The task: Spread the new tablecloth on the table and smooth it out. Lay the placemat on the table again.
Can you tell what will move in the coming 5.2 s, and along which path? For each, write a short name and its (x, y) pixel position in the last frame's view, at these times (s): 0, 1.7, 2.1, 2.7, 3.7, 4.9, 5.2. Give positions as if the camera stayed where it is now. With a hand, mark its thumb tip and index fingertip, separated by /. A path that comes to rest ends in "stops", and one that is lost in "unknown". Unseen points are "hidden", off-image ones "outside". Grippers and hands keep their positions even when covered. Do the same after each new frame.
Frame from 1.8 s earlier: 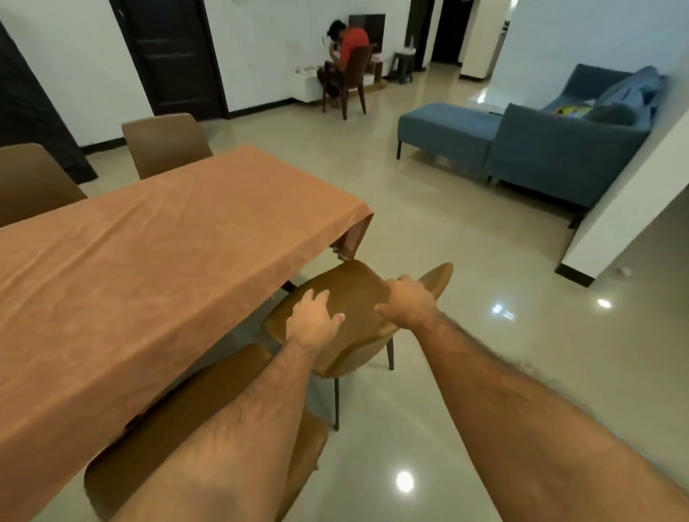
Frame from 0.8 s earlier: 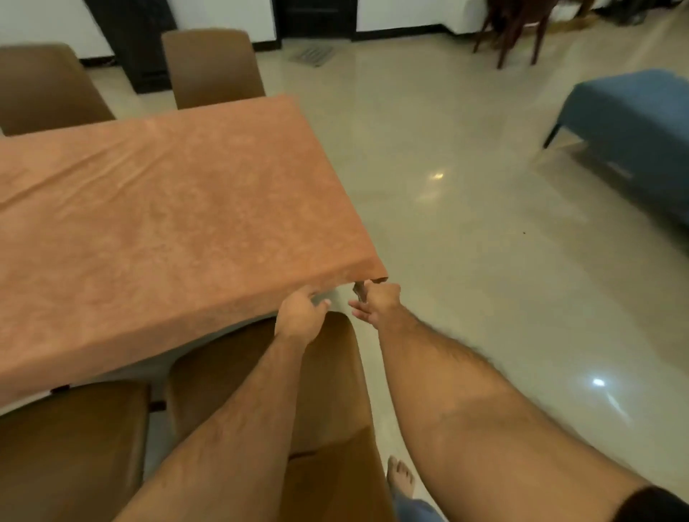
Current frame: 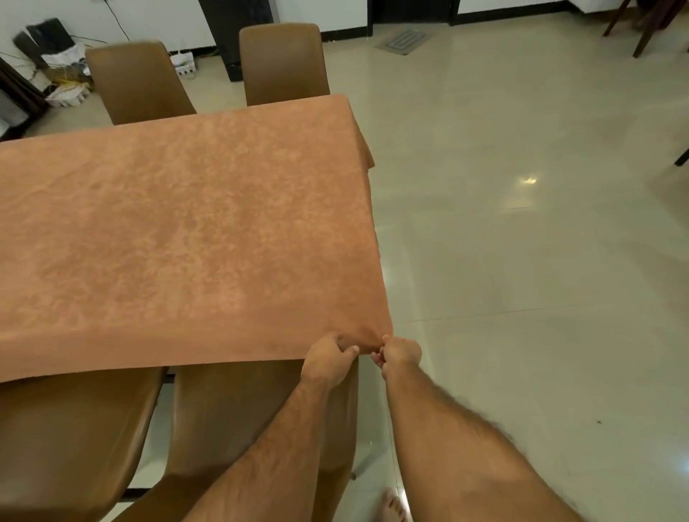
orange tablecloth: (183, 237) (161, 239) (122, 233) (97, 229) stops
left hand: (357, 344)/(341, 336) (241, 345)/(228, 323) unknown
right hand: (384, 340)/(383, 342) (334, 332)/(332, 280) unknown

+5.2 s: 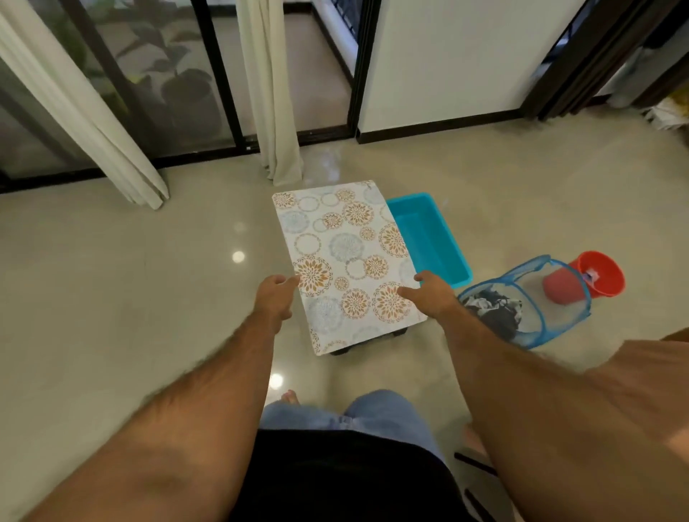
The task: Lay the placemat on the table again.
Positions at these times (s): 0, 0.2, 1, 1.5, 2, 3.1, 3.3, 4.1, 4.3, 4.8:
white floral placemat: (347, 264) (344, 270) (334, 288) (360, 259) (519, 309) outside outside outside outside outside
left hand: (298, 274)/(289, 279) (295, 269)/(280, 274) (308, 258)/(305, 261) (329, 210)/(316, 211) (559, 245)/(557, 235) outside outside outside outside outside
right hand: (397, 288)/(417, 277) (398, 264)/(414, 257) (397, 236)/(405, 241) (445, 224)/(455, 231) (646, 378)/(649, 376) outside outside outside outside outside

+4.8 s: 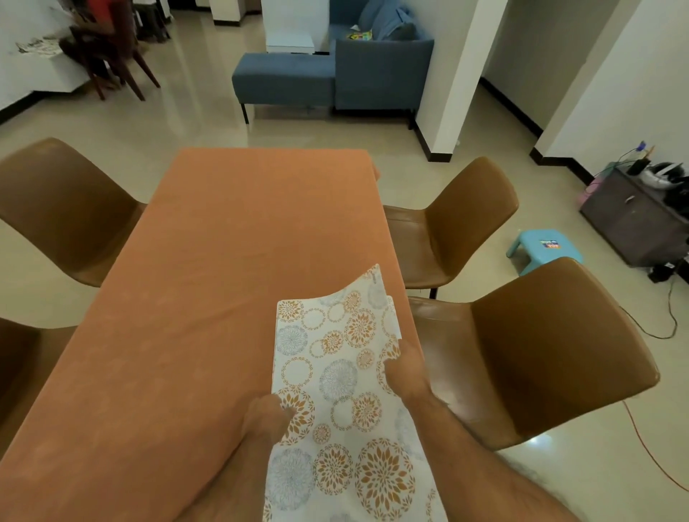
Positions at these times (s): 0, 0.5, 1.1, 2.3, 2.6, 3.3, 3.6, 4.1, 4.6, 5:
white floral placemat: (342, 396) (295, 400) (169, 410) (162, 404) (160, 408) (308, 374) (405, 370) (467, 347) (556, 274) (663, 199)
white floral placemat: hidden hidden hidden (88, 381) (83, 381) (126, 414) stops
left hand: (292, 407)/(281, 409) (212, 411)/(218, 418) (67, 417)/(71, 421) (57, 432)/(58, 428) (42, 422)/(47, 421) (252, 369)/(249, 360) (341, 358)/(332, 337) (404, 341)/(394, 324) (505, 290)/(485, 279) (621, 211)/(604, 202)
right hand: (391, 362)/(384, 358) (350, 369)/(346, 359) (233, 391)/(231, 386) (225, 390)/(225, 383) (224, 394)/(222, 384) (371, 373)/(369, 341) (467, 366)/(458, 336) (524, 332)/(518, 314) (621, 267)/(609, 251) outside

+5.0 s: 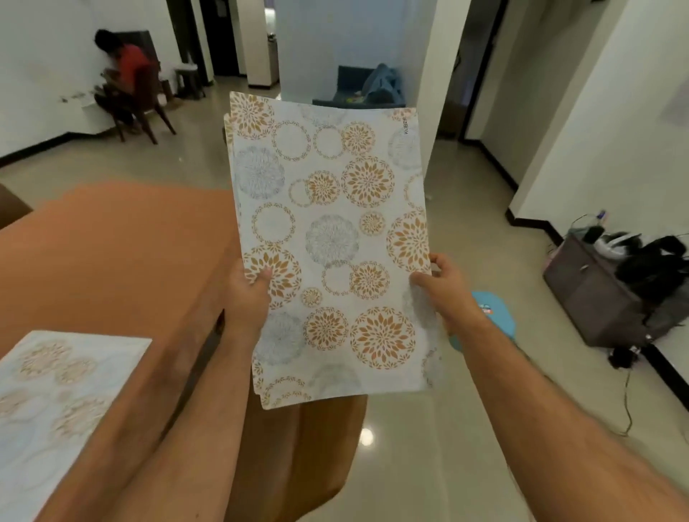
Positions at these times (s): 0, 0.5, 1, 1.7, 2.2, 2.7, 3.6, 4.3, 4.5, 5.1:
white floral placemat: (334, 256) (383, 228) (376, 188) (329, 164) (284, 164) (222, 201) (152, 278) (169, 325) (172, 322) (161, 326)
white floral placemat: hidden hidden hidden (359, 112) (314, 102) (279, 114) (211, 158) (196, 209) (198, 206) (203, 217)
left hand: (268, 264)/(264, 253) (375, 220)/(371, 214) (382, 160)/(379, 154) (351, 131)/(349, 128) (311, 125)/(306, 125) (276, 136)/(271, 137) (213, 170)/(211, 166) (209, 221)/(204, 224) (210, 216)/(202, 212) (200, 207)/(211, 216)
right hand: (414, 274)/(415, 260) (479, 221)/(477, 210) (449, 160)/(449, 152) (386, 122)/(385, 120) (332, 108)/(332, 107) (271, 114)/(267, 113) (164, 152)/(159, 150) (142, 196)/(139, 195) (141, 201)/(138, 198) (114, 192)/(112, 193)

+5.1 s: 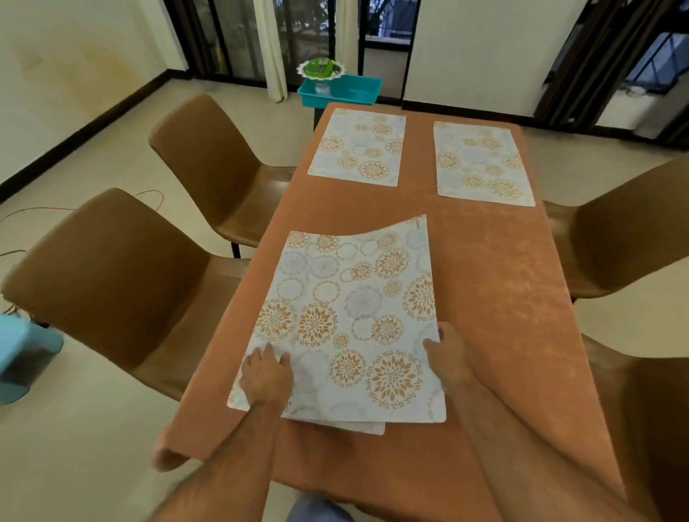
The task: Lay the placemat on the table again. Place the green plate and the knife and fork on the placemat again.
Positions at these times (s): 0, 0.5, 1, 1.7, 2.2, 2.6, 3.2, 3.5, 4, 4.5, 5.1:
white floral placemat: (364, 323) (411, 330) (453, 347) (431, 348) (431, 343) (432, 338) (456, 308) (456, 308) hidden hidden hidden
white floral placemat: (278, 323) (309, 324) (320, 318) (327, 321) (327, 321) (327, 321) (327, 321) (327, 321) (327, 321) hidden hidden
left hand: (285, 352)/(268, 346) (306, 370)/(265, 343) (381, 368)/(349, 340) (446, 403)/(417, 374) (435, 391)/(413, 359) (436, 390)/(409, 356) (277, 471)/(240, 440) outside outside outside outside
right hand: (429, 339)/(426, 328) (490, 355)/(488, 345) (567, 377)/(569, 373) (582, 420)/(580, 408) (578, 422)/(566, 396) (560, 393)/(560, 375) (356, 412)/(354, 387) (136, 498)/(153, 490) outside outside outside

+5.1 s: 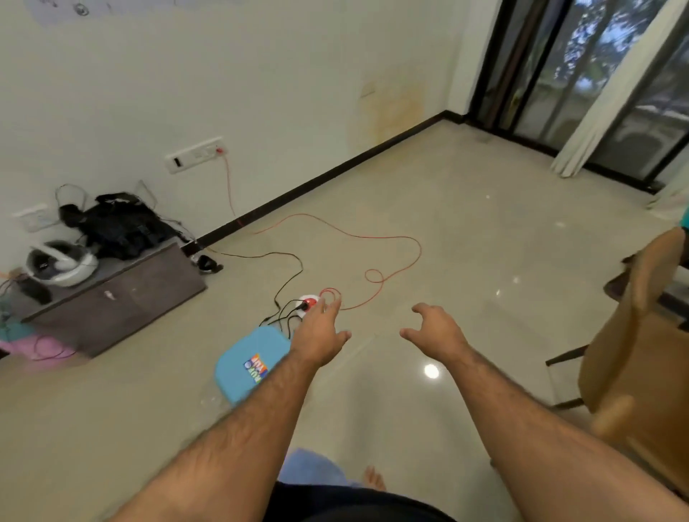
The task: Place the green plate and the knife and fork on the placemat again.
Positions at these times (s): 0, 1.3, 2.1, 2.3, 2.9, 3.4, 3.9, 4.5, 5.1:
left hand: (350, 334)/(338, 299) (599, 168)/(604, 153) outside outside outside outside outside outside outside
right hand: (401, 331)/(414, 309) (624, 177)/(644, 179) outside outside outside outside outside outside outside

